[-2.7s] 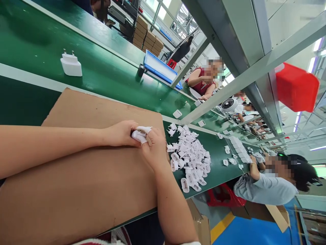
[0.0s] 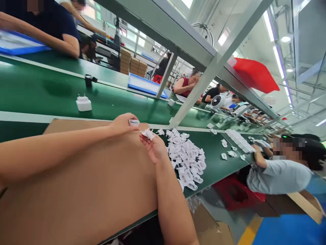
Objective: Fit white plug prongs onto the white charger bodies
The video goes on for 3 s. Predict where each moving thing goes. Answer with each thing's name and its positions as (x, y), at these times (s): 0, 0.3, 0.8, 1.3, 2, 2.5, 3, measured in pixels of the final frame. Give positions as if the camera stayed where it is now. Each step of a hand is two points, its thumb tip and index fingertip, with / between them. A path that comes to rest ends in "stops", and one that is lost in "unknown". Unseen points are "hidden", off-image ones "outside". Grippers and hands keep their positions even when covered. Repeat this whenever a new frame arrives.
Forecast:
white charger body: hidden (127, 148) (118, 145) (115, 147) (116, 146) (118, 147) (118, 149)
white plug prong cap: (148, 134) (145, 137) (131, 142) (133, 142) (127, 146) (128, 145) (129, 145)
right hand: (147, 133)/(147, 132) (143, 136)/(144, 133) (133, 142)/(136, 139) (136, 142)/(139, 139) (133, 147)/(130, 142) (136, 148)/(133, 145) (130, 144)/(133, 137)

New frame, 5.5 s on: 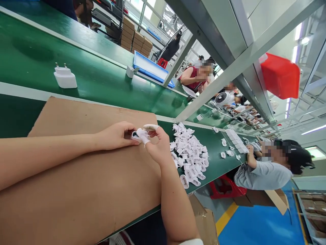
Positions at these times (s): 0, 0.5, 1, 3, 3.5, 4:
white charger body: (137, 136) (135, 137) (134, 138) (64, 74) stops
white plug prong cap: (142, 133) (141, 135) (139, 134) (70, 69) stops
white plug prong cap: hidden hidden hidden (146, 132) (140, 135) (135, 138)
right hand: (142, 134)/(145, 125) (145, 137)/(139, 130) (145, 139)/(137, 133) (142, 131)/(144, 128) unknown

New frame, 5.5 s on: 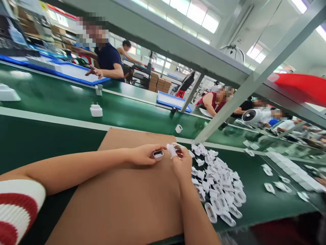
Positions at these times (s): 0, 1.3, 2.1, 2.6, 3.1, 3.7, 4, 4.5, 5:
white charger body: (158, 154) (159, 153) (144, 118) (130, 115) stops
white plug prong cap: (171, 149) (160, 149) (145, 115) (131, 110) stops
white charger body: (179, 129) (179, 129) (179, 129) (170, 130) (160, 131) (160, 145) (157, 145) (156, 146) (154, 152)
white plug prong cap: hidden hidden (182, 154) (184, 150) (157, 158) (170, 147) (162, 149) stops
left hand: (157, 160)/(166, 148) (162, 160)/(158, 159) (146, 121)/(143, 117) (149, 127)/(153, 116) (158, 136)/(154, 131) (160, 155)/(156, 153) (161, 156)/(157, 155) (161, 156)/(157, 155) (162, 158)/(163, 151)
right hand: (169, 146)/(171, 143) (167, 157)/(162, 158) (182, 155)/(182, 151) (181, 151)/(182, 147) (158, 161)/(155, 155) (168, 144)/(168, 144) (165, 150)/(162, 145) (165, 154)/(159, 150) (164, 154)/(160, 149)

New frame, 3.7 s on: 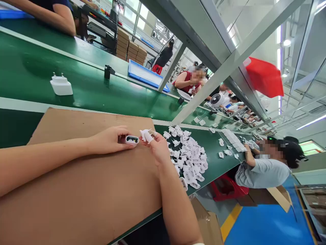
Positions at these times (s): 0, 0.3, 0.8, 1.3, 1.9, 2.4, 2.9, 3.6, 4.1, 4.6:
white charger body: (132, 140) (130, 140) (130, 141) (128, 144) (136, 145) (129, 147) (132, 145) (123, 154) (130, 157) (134, 148)
white plug prong cap: (146, 135) (130, 137) (131, 138) (128, 146) (145, 149) (131, 150) (145, 151) (132, 172) (142, 164) (147, 153)
left hand: (133, 146)/(129, 143) (135, 147)/(130, 145) (135, 147)/(130, 146) (136, 149)/(137, 140) (134, 146)/(130, 139) (133, 145)/(129, 138) (133, 141)/(134, 138) (132, 143)/(127, 144) (129, 145)/(125, 146) (134, 139)/(127, 141)
right hand: (143, 133)/(144, 132) (139, 139)/(136, 134) (141, 143)/(133, 139) (138, 143)/(134, 138) (137, 142)/(132, 135) (141, 136)/(143, 127) (140, 140)/(141, 133) (135, 145)/(138, 132) (126, 150)/(132, 135) (128, 140)/(136, 126)

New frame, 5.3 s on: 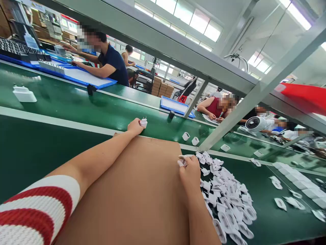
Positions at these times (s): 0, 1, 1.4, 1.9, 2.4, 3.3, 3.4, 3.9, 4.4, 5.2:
white charger body: (143, 124) (136, 121) stops
white plug prong cap: (144, 120) (136, 116) stops
white charger body: (186, 136) (186, 136) (186, 136) (173, 138) (168, 158) (168, 159) (167, 159) (166, 159) (165, 161) (146, 129)
white plug prong cap: (182, 161) (163, 168) (164, 164) (165, 165) (174, 157) (173, 158) (169, 163) (168, 161) (168, 160) (157, 126)
left hand: (146, 128)/(142, 123) (153, 129)/(155, 123) (174, 136)/(171, 127) (171, 142)/(166, 134) (164, 170)/(164, 162) (169, 170)/(166, 167) (168, 169)/(166, 167) (168, 169)/(164, 168) (168, 171)/(164, 168) (152, 129)/(147, 113)
right hand: (183, 162)/(179, 157) (162, 173)/(161, 162) (164, 169)/(165, 159) (161, 170)/(166, 161) (173, 156)/(173, 154) (173, 157)/(177, 149) (170, 162)/(168, 155) (173, 166)/(165, 159) (168, 163)/(167, 154) (188, 160)/(187, 154)

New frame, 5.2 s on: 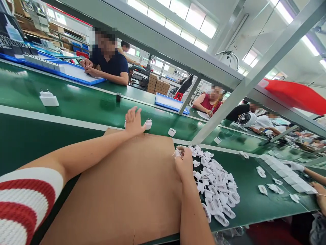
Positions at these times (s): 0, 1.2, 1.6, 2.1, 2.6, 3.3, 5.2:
white charger body: hidden (152, 153) (152, 153) (151, 153) (151, 153) (152, 154) (125, 119)
white plug prong cap: (178, 153) (166, 156) (165, 155) (161, 153) (157, 154) (158, 155) (126, 114)
white charger body: (172, 132) (172, 132) (172, 132) (172, 132) (172, 132) (172, 132) (105, 117)
left hand: (144, 125)/(139, 109) (154, 160)/(150, 157) (155, 160)/(154, 156) (155, 159)/(154, 156) (154, 160)/(151, 158) (154, 160)/(151, 158) (111, 121)/(104, 113)
right hand: (178, 153)/(177, 148) (163, 153)/(166, 148) (163, 155)/(166, 148) (159, 151)/(159, 147) (159, 155)/(152, 150) (159, 156)/(151, 151) (180, 156)/(180, 153)

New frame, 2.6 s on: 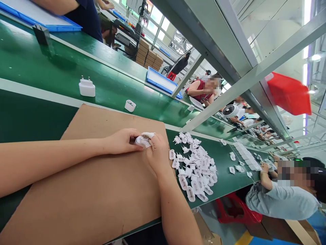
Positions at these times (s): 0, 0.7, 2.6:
white charger body: (141, 142) (141, 142) (105, 96)
white plug prong cap: (145, 140) (146, 141) (107, 89)
white charger body: (130, 105) (130, 105) (72, 88)
left hand: (144, 149)/(140, 146) (144, 149)/(140, 147) (84, 95)/(72, 81)
right hand: (150, 144)/(142, 137) (150, 145)/(141, 139) (170, 144)/(170, 140)

